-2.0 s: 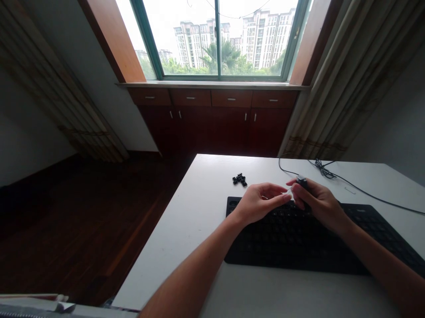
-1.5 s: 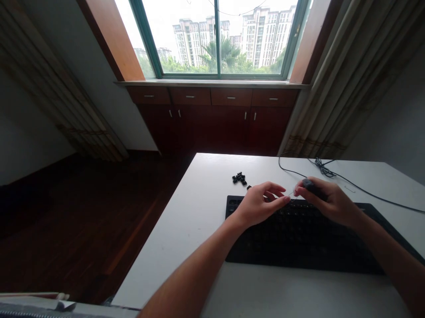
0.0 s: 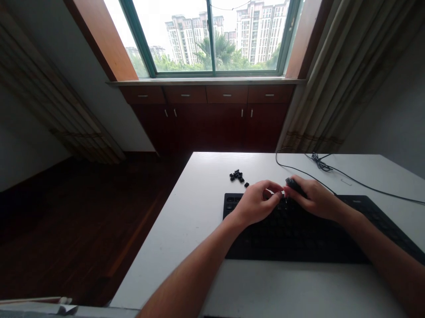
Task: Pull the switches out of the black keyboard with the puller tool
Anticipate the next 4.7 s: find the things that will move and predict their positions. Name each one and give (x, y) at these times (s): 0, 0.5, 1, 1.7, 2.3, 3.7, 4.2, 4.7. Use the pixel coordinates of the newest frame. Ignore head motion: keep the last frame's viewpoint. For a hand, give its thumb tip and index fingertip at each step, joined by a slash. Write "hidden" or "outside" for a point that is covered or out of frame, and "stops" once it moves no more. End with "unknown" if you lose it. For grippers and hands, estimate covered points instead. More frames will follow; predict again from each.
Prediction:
dark gray puller tool: (294, 185) (289, 183) (293, 185) (296, 185) (299, 187) (302, 191) (317, 183) (315, 183)
left hand: (283, 195)/(285, 192) (284, 194)/(286, 192) (283, 195)/(286, 193) (284, 195)/(286, 192) (284, 195)/(286, 193) (330, 204)/(304, 188) (334, 210)/(307, 191) (307, 209)/(299, 196)
right hand: (285, 190)/(293, 194) (281, 188)/(287, 191) (286, 192)/(290, 194) (290, 190)/(294, 190) (287, 189)/(299, 195) (295, 193)/(300, 201) (301, 183)/(305, 193) (301, 185)/(302, 194)

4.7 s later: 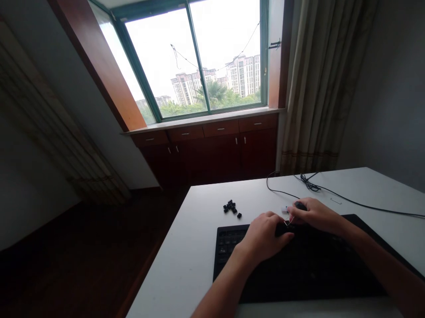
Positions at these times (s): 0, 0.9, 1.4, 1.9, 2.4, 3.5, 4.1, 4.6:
dark gray puller tool: (299, 208) (289, 207) (278, 199) (281, 198) (281, 194) (284, 195) (298, 197) (309, 195)
left hand: (295, 238)/(289, 223) (281, 213)/(281, 212) (269, 200)/(275, 202) (271, 200)/(280, 202) (267, 199)/(273, 199) (267, 200)/(265, 195) (270, 202)/(267, 198) (272, 206)/(271, 202)
right hand: (286, 211)/(291, 220) (284, 214)/(281, 207) (280, 205)/(281, 192) (277, 203)/(273, 201) (288, 198)/(277, 187) (282, 199)/(283, 194) (285, 195)/(285, 197) (300, 185)/(296, 195)

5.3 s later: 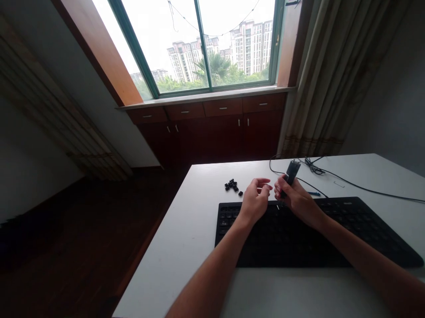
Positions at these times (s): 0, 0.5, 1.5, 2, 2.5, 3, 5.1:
dark gray puller tool: (289, 178) (275, 177) (276, 178) (279, 176) (268, 177) (271, 178) (277, 181)
left hand: (268, 185)/(270, 182) (261, 183)/(263, 179) (259, 180)/(260, 177) (293, 194)/(277, 179) (245, 175)/(264, 178) stops
right hand: (279, 178)/(279, 182) (266, 184)/(268, 182) (269, 182)/(270, 188) (270, 180)/(271, 187) (264, 185)/(262, 185) (263, 189)/(263, 186) (269, 189)/(270, 192)

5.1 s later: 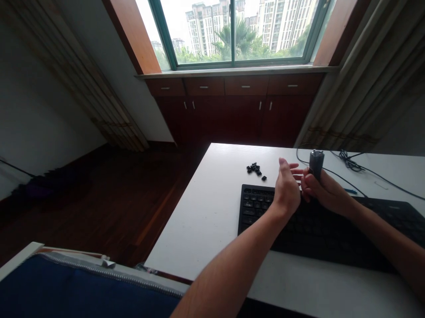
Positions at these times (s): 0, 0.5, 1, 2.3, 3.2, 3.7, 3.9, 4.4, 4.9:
dark gray puller tool: (315, 169) (324, 167) (326, 166) (361, 159) (348, 158) (342, 158) (344, 160) (344, 160) (365, 161)
black keycap: (264, 178) (264, 178) (264, 178) (264, 178) (264, 178) (264, 178) (261, 175) (255, 167) hidden
left hand: (279, 159)/(300, 164) (356, 197)/(324, 177) (351, 187)/(319, 179) (325, 204)/(319, 197) (259, 168)/(258, 161) (262, 172)/(256, 168) (268, 176)/(257, 164) (259, 170)/(257, 164) (319, 195)/(310, 191)
right hand: (304, 176)/(302, 181) (306, 172)/(308, 183) (309, 170)/(311, 183) (347, 153)/(339, 175) (336, 157)/(331, 174) (330, 159)/(327, 177) (329, 159)/(327, 177) (330, 161)/(329, 179) (363, 153)/(338, 166)

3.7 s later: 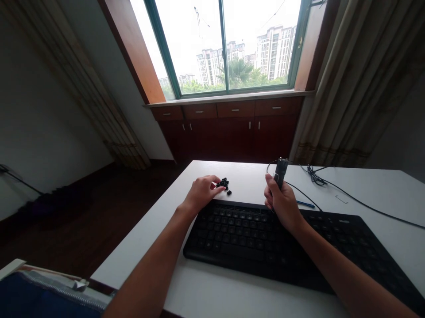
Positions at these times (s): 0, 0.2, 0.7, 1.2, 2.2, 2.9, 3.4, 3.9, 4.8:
dark gray puller tool: (280, 175) (281, 177) (281, 176) (296, 177) (288, 182) (266, 186) (284, 179) (308, 177) (293, 184)
black keycap: (228, 193) (226, 190) (221, 185) hidden hidden hidden hidden hidden hidden
left hand: (226, 189)/(222, 185) (231, 193)/(224, 181) (224, 187)/(224, 181) (262, 211)/(259, 207) (275, 228)/(265, 217) (264, 209)/(259, 223) (276, 219)/(267, 196) (289, 227)/(285, 218) (228, 190)/(230, 184)
right hand: (268, 176)/(271, 193) (267, 176)/(271, 193) (268, 178)/(272, 195) (292, 170)/(279, 182) (277, 179)/(279, 185) (259, 199)/(257, 196) (274, 183)/(273, 185) (296, 174)/(294, 181) (281, 187)/(281, 185)

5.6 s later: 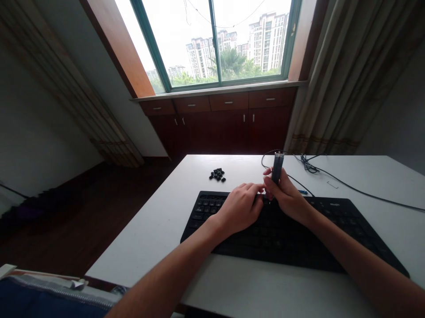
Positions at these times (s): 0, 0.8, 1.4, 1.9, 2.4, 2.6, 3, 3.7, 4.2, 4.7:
dark gray puller tool: (276, 170) (286, 172) (291, 172) (293, 171) (305, 166) (304, 168) (308, 167) (297, 168) (286, 171) (291, 169)
black keycap: hidden hidden hidden hidden hidden (257, 205) (235, 182) (231, 177) (228, 174) (228, 174)
left hand: (263, 196)/(269, 191) (310, 224)/(284, 181) (311, 223)/(283, 189) (310, 225)/(286, 190) (270, 217)/(261, 207) (267, 215)/(259, 212) (244, 184)/(239, 185) (245, 177)/(249, 174) (271, 202)/(279, 178) (318, 214)/(287, 179)
right hand: (267, 179)/(265, 175) (273, 173)/(278, 187) (279, 169)/(282, 189) (282, 168)/(284, 190) (295, 160)/(292, 183) (296, 161)/(293, 183) (295, 161)/(292, 180) (286, 165)/(286, 182) (273, 177)/(275, 179) (278, 166)/(279, 180)

